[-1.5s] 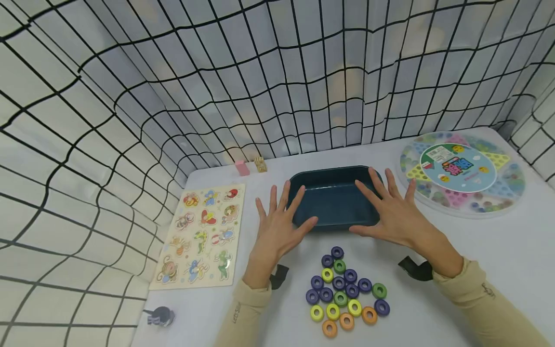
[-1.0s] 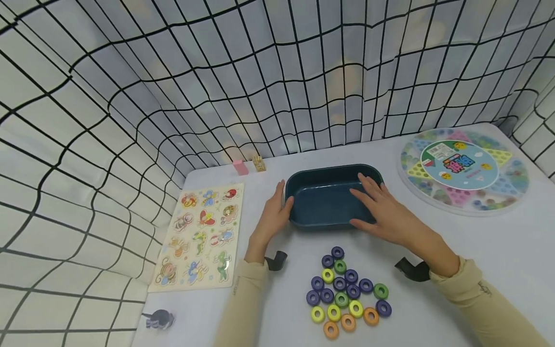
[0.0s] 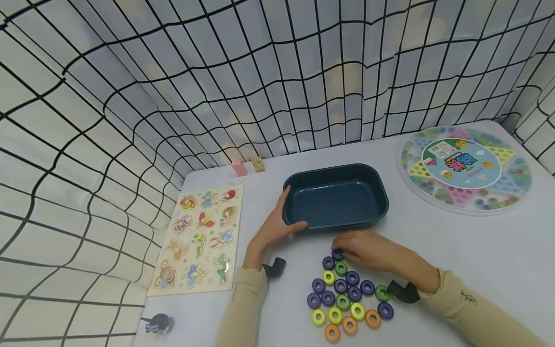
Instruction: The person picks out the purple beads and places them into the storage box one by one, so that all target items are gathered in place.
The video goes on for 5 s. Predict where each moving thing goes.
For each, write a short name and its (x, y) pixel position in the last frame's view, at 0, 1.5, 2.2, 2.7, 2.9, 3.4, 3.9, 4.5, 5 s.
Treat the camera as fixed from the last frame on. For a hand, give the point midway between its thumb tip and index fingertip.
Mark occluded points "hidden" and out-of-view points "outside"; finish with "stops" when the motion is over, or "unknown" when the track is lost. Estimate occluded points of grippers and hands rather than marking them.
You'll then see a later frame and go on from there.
purple ring bead: (337, 254) (349, 238) (319, 193) (297, 193) stops
right hand: (327, 253) (334, 242) (304, 198) (290, 199) (287, 198) (286, 197) (292, 203) (304, 248) (313, 267)

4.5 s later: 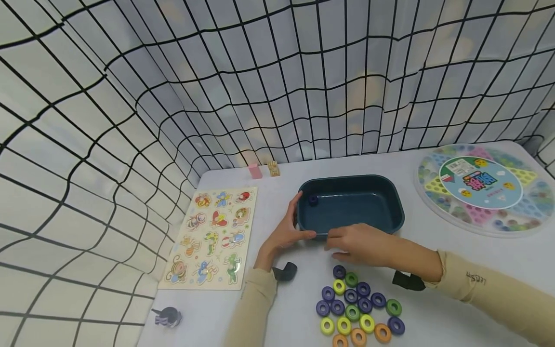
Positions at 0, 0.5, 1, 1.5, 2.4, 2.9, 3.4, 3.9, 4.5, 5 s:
purple ring bead: (339, 272) (339, 270) (340, 262) (355, 260) (360, 213) (347, 201) (333, 200) (325, 197) stops
right hand: (319, 253) (325, 273) (327, 264) (341, 263) (346, 217) (333, 205) (321, 204) (313, 200) (315, 199) (324, 213)

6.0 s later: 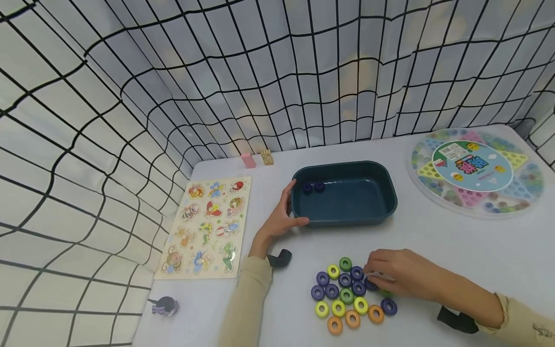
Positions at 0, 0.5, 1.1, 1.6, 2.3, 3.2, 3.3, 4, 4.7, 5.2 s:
purple ring bead: (389, 307) (389, 306) (410, 302) (411, 268) (376, 205) (339, 185) (336, 186) stops
right hand: (356, 278) (374, 309) (392, 307) (395, 273) (360, 210) (325, 190) (323, 190) (320, 185) (317, 201) (335, 243)

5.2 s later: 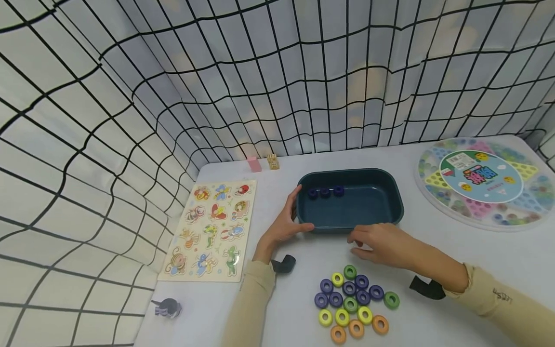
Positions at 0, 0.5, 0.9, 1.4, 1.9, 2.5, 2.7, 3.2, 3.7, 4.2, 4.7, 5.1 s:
purple ring bead: (376, 292) (375, 291) (377, 280) (384, 265) (399, 254) (398, 225) (389, 214) (362, 188) (352, 186) stops
right hand: (340, 249) (359, 288) (361, 284) (370, 268) (384, 255) (381, 227) (373, 216) (347, 190) (337, 188) (335, 194) (338, 191) (340, 192)

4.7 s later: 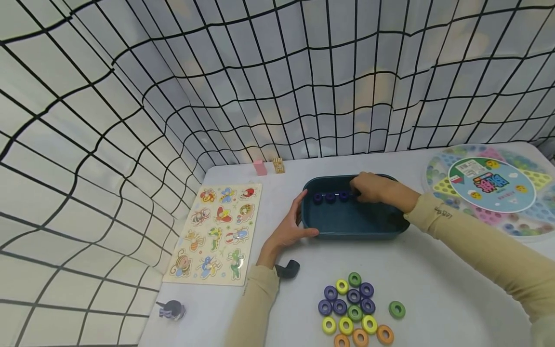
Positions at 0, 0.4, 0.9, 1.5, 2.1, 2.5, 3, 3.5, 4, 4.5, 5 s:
purple ring bead: (367, 290) (367, 290) (367, 290) (367, 290) (367, 290) (373, 287) (386, 270) (392, 269) (393, 260) (377, 226) (370, 196)
right hand: (344, 196) (346, 197) (340, 213) (347, 259) (355, 294) (359, 289) (373, 273) (379, 271) (379, 262) (363, 228) (353, 201)

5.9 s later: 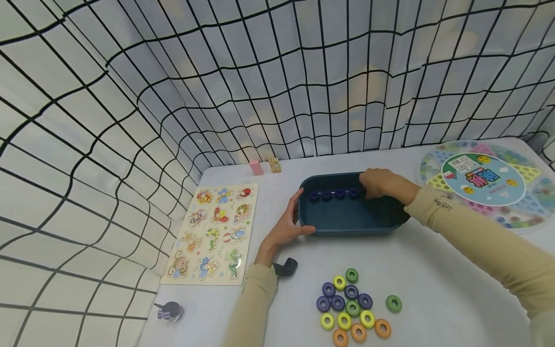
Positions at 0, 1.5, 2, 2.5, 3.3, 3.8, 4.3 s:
purple ring bead: (323, 304) (323, 304) (323, 304) (323, 305) (313, 295) (317, 274) (329, 237)
right hand: (357, 195) (330, 221) (320, 278) (313, 303) (305, 294) (306, 275) (316, 240)

